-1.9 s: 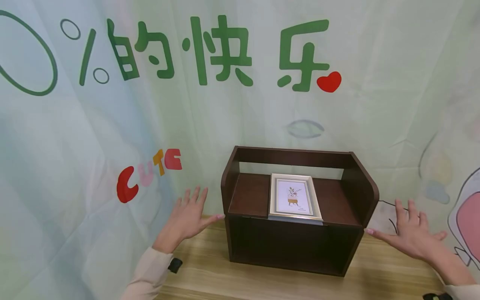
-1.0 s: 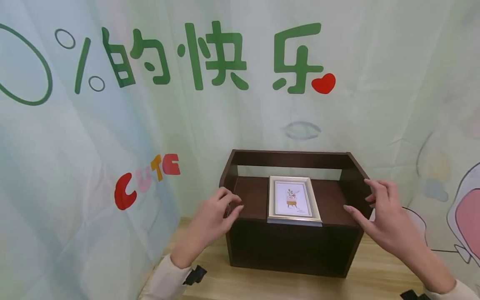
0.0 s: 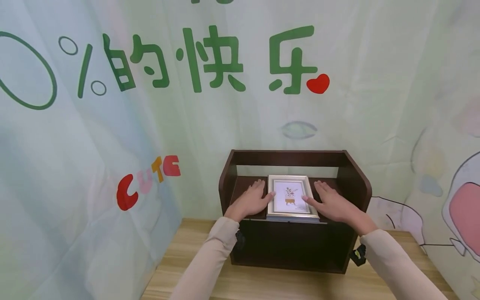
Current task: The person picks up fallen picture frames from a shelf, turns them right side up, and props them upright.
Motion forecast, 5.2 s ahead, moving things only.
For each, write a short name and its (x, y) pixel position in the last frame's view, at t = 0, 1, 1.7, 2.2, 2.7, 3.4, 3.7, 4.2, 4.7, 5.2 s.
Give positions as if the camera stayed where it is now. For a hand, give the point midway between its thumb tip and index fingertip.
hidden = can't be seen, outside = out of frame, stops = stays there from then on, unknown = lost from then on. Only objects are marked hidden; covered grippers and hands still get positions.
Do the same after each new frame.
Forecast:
silver picture frame with plant print: (290, 197) (290, 196) (289, 182) (289, 177) (289, 179) (287, 181) stops
left hand: (259, 186) (262, 186) (260, 169) (259, 169) (258, 175) (262, 168) (269, 167) (274, 166) (269, 154) (282, 169)
right hand: (300, 190) (297, 193) (299, 182) (299, 178) (298, 188) (287, 202) (280, 206) (275, 208) stops

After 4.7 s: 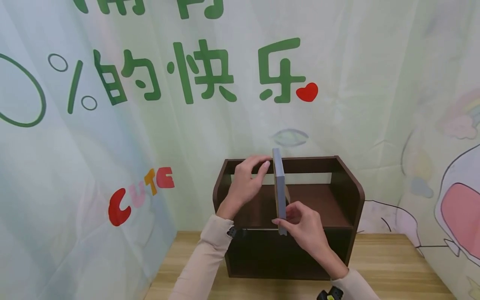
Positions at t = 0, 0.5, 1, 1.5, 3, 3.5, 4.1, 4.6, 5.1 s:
silver picture frame with plant print: (280, 190) (282, 190) (280, 190) (282, 191) (304, 193) (304, 192) (303, 193) (302, 193) (298, 190)
left hand: (262, 161) (275, 177) (274, 177) (275, 177) (314, 181) (297, 162) (286, 170) (279, 173) (268, 178)
right hand: (269, 216) (270, 216) (284, 204) (277, 197) (305, 203) (309, 201) (296, 204) (303, 200) (312, 190)

